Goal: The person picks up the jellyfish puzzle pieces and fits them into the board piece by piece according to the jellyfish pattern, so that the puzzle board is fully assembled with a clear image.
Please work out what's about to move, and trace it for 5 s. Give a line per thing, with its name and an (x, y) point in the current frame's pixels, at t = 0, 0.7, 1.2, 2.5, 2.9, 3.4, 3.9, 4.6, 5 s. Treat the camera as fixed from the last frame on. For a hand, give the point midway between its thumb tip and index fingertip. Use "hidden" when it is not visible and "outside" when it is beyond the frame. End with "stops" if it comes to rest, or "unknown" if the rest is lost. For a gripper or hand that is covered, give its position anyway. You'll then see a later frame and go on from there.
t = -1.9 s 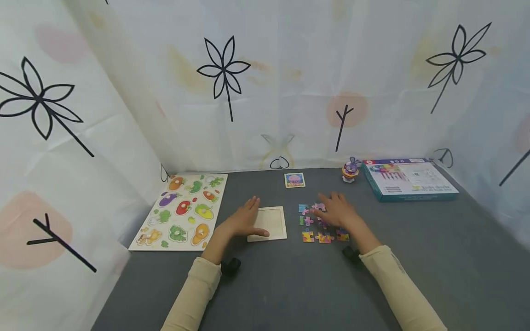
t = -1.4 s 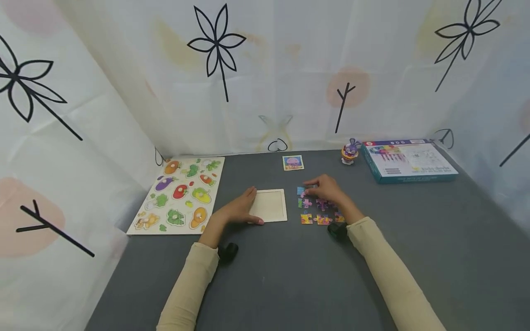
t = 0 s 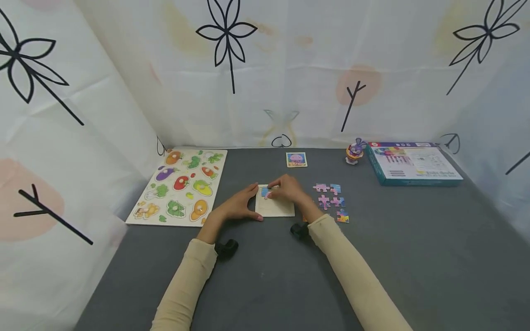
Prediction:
pink and blue edge puzzle piece: (321, 188) (321, 188) (321, 188) (314, 183) (281, 185) (274, 190) stops
right hand: (267, 191) (264, 190) (314, 179) (315, 184) (282, 186) (271, 191) (273, 190) (335, 180) (337, 189)

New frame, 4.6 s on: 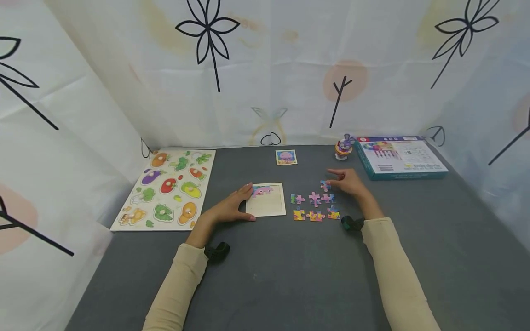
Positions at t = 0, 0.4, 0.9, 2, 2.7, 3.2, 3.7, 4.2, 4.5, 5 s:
blue and pink corner puzzle piece: (325, 185) (325, 185) (326, 186) (277, 190) stops
green and pink puzzle piece: (297, 199) (297, 199) (297, 199) (297, 199) (297, 199) (297, 199) (297, 199) (297, 198) (289, 193) (255, 197)
right hand: (325, 176) (327, 186) (328, 186) (274, 190) (273, 192) (294, 197) (297, 199) (296, 198) (288, 193) (255, 196)

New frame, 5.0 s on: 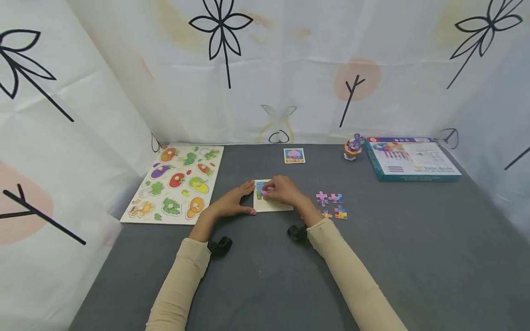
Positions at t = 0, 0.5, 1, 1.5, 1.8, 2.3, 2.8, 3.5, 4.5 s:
pink cross-shaped puzzle piece: (321, 197) (321, 197) (321, 197) (321, 197) (321, 197) (322, 198) (318, 194) (282, 192) (272, 194)
right hand: (262, 194) (259, 194) (259, 194) (287, 181) (317, 184) (325, 197) (322, 195) (286, 191) (269, 196)

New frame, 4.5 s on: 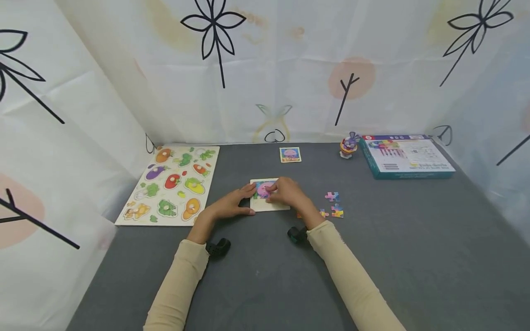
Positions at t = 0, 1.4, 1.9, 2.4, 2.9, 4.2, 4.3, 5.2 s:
pink and dark blue puzzle piece: (332, 196) (333, 196) (332, 195) (330, 191) (285, 189) (279, 193) stops
right hand: (265, 196) (336, 195) (336, 195) (333, 193) (290, 189) (283, 197) (287, 199) (304, 215)

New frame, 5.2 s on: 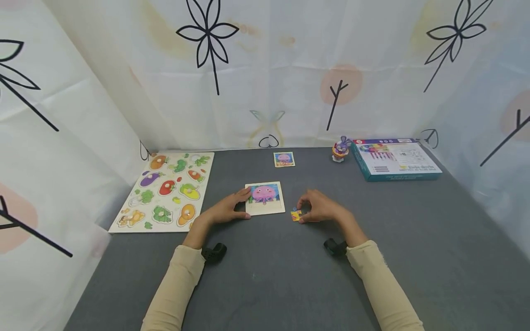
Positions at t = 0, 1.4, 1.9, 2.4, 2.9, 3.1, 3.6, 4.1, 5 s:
yellow-orange corner puzzle piece: (296, 215) (254, 207) stops
orange and pink edge puzzle piece: (314, 216) (314, 216) (314, 216) (314, 217) (313, 217) (313, 218) (314, 218) (312, 217) (264, 207)
right hand: (299, 218) (254, 208) (251, 207) (275, 204) (313, 220) (315, 221) (317, 220) (315, 219) (267, 207)

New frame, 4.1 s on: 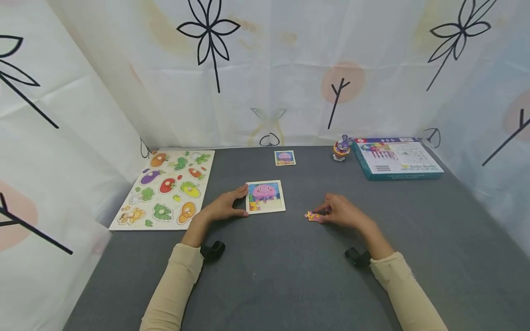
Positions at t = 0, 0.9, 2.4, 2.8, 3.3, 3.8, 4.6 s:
orange and pink edge puzzle piece: (313, 216) (264, 205) stops
yellow and blue corner puzzle piece: (332, 212) (332, 212) (332, 212) (332, 212) (330, 212) (329, 210) (286, 196)
right hand: (315, 218) (267, 206) (276, 203) (326, 205) (334, 213) (334, 212) (292, 199)

